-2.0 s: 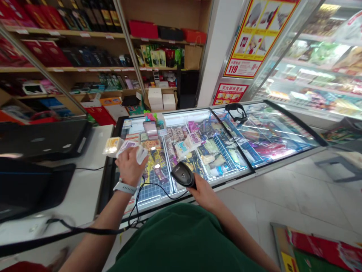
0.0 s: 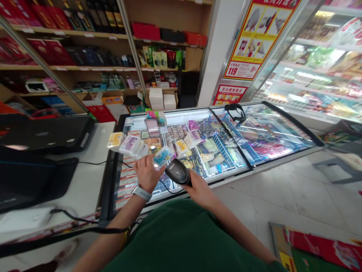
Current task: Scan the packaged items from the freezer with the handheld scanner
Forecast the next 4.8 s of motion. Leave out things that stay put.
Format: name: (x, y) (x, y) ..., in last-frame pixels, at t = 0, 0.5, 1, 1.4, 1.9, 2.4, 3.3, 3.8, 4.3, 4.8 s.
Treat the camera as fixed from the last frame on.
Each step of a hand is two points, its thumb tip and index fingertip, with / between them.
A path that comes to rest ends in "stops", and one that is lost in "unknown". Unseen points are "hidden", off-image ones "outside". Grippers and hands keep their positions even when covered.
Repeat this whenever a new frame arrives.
black handheld barcode scanner: (178, 172) (177, 173) (182, 170) (188, 170) (197, 170) (202, 171) (181, 165) (175, 168) (174, 169) (177, 168)
clear packet with yellow label: (181, 147) (181, 147) (181, 147) (181, 147) (181, 147) (183, 146) (164, 155) (157, 158) (157, 159) (153, 158)
left hand: (163, 164)/(154, 156) (164, 164)/(154, 156) (160, 162)/(150, 160) (162, 161)/(153, 157) (173, 149)/(177, 141) (182, 145)/(185, 140) (164, 162)/(156, 155) (157, 166)/(148, 160) (157, 166)/(148, 160) (155, 163)/(145, 160)
right hand: (184, 185)/(183, 177) (182, 185)/(181, 177) (188, 184)/(187, 177) (192, 182)/(192, 176) (200, 183)/(201, 177) (204, 184)/(204, 176) (187, 177)/(186, 170) (181, 180)/(180, 173) (180, 180)/(179, 172) (183, 179)/(181, 171)

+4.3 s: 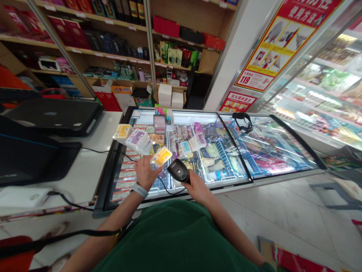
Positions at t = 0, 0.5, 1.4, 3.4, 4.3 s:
black handheld barcode scanner: (179, 171) (182, 170) (202, 171) (208, 177) (185, 172)
clear packet with blue label: (185, 148) (185, 148) (185, 148) (184, 146) (165, 157)
left hand: (161, 164)/(153, 157) (158, 161)/(149, 157) (174, 153)/(178, 144) (186, 151)/(180, 147) (165, 165)/(159, 156)
right hand: (183, 183)/(183, 175) (186, 182)/(186, 174) (204, 183)/(205, 177) (209, 189)/(210, 182) (189, 184)/(189, 179)

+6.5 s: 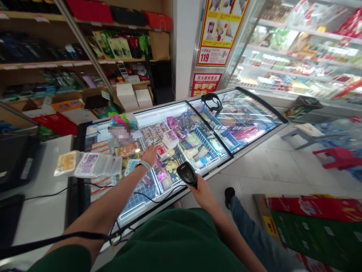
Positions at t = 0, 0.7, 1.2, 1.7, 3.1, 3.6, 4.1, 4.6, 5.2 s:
black handheld barcode scanner: (187, 174) (190, 175) (191, 174) (176, 175) (150, 189) (157, 184) (175, 177) (192, 177) (190, 177)
clear packet with red label: (161, 150) (161, 152) (159, 155) (145, 166) (127, 178) (129, 171) (131, 168) (132, 166) hidden
left hand: (157, 156)/(159, 146) (159, 154)/(159, 148) (156, 158)/(155, 151) (143, 175)/(135, 165) (129, 186)/(116, 180) (133, 175)/(121, 174) (146, 165)/(140, 155) (173, 141)/(171, 142) (163, 145)/(162, 146)
right hand: (190, 185)/(190, 178) (192, 186)/(192, 178) (193, 185)/(193, 178) (180, 186)/(180, 181) (158, 200)/(155, 192) (165, 196)/(163, 189) (180, 190)/(179, 183) (194, 190)/(194, 182) (191, 191)/(192, 182)

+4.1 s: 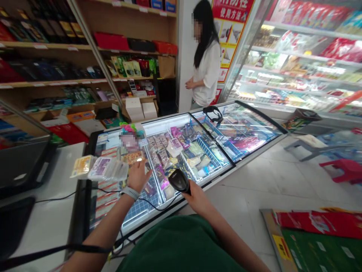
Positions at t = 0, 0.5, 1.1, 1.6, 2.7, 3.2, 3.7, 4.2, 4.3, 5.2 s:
black handheld barcode scanner: (179, 181) (195, 182) (193, 181) (178, 182) (166, 185) (170, 181) (173, 181) (192, 178) (197, 179) (188, 179)
clear packet with purple label: (175, 145) (175, 145) (171, 146) (152, 164) (147, 172) (136, 174) stops
clear packet with yellow label: hidden hidden (176, 146) (176, 146) (176, 146) (176, 146) (176, 146) (176, 146) (176, 146) (160, 156)
left hand: (152, 170)/(147, 161) (178, 148)/(175, 149) (168, 152)/(167, 152) (145, 172)/(143, 172) (138, 180)/(136, 180) (129, 181)/(130, 184) (128, 182)/(127, 186) (167, 157)/(167, 161) (175, 153)/(174, 155) (156, 160)/(156, 161)
right hand: (184, 194)/(184, 187) (197, 195)/(198, 187) (195, 195)/(195, 187) (182, 196)/(183, 189) (172, 196)/(172, 191) (176, 194)/(175, 186) (178, 194)/(178, 187) (195, 190)/(195, 183) (198, 191)/(199, 183) (192, 190)/(192, 183)

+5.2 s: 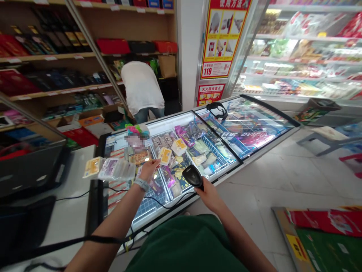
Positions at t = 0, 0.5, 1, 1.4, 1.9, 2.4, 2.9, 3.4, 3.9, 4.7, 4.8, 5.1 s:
black handheld barcode scanner: (192, 177) (171, 186) (164, 190) (164, 190) (164, 189) (164, 187) (166, 187) (170, 184) (194, 176) (196, 177) (193, 178) (187, 178)
clear packet with yellow label: (165, 156) (147, 174) (146, 181) (145, 180) (145, 180) (142, 176) (142, 174) stops
clear packet with yellow label: (180, 145) (180, 145) (180, 145) (180, 145) (180, 145) (180, 145) (180, 145) (180, 145) (180, 145) (177, 147) (173, 150) (165, 158)
left hand: (160, 159)/(160, 161) (141, 180)/(141, 181) (138, 187)/(137, 188) (138, 186)/(138, 188) (138, 186)/(138, 188) (135, 183)/(136, 186) (135, 180)/(136, 180) (135, 182)/(133, 183) (174, 156)/(173, 159) (173, 150)/(173, 152) (169, 152)/(169, 153) (158, 162)/(159, 163)
right hand: (196, 188)/(196, 182) (178, 198)/(177, 191) (172, 202)/(171, 195) (172, 202)/(171, 195) (171, 201)/(170, 193) (171, 199)/(170, 191) (174, 199)/(172, 191) (176, 196)/(175, 189) (196, 188)/(196, 180) (198, 189)/(198, 182) (195, 189)/(195, 183) (191, 189)/(190, 183)

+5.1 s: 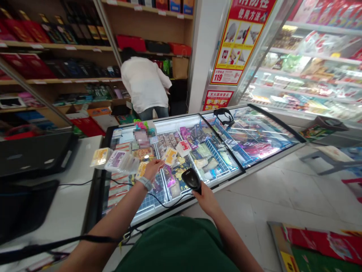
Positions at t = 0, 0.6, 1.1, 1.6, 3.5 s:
black handheld barcode scanner: (191, 179) (174, 183) (170, 187) (169, 188) (171, 184)
clear packet with yellow label: (170, 156) (147, 176) (148, 177) (148, 177) (143, 170)
left hand: (164, 160)/(164, 161) (140, 182)/(137, 183) (140, 183)/(138, 183) (140, 183)/(137, 183) (133, 177)/(132, 180)
right hand: (194, 191)/(194, 185) (180, 196)/(178, 188) (176, 199)/(176, 192) (175, 200)/(174, 193) (178, 197)/(176, 189)

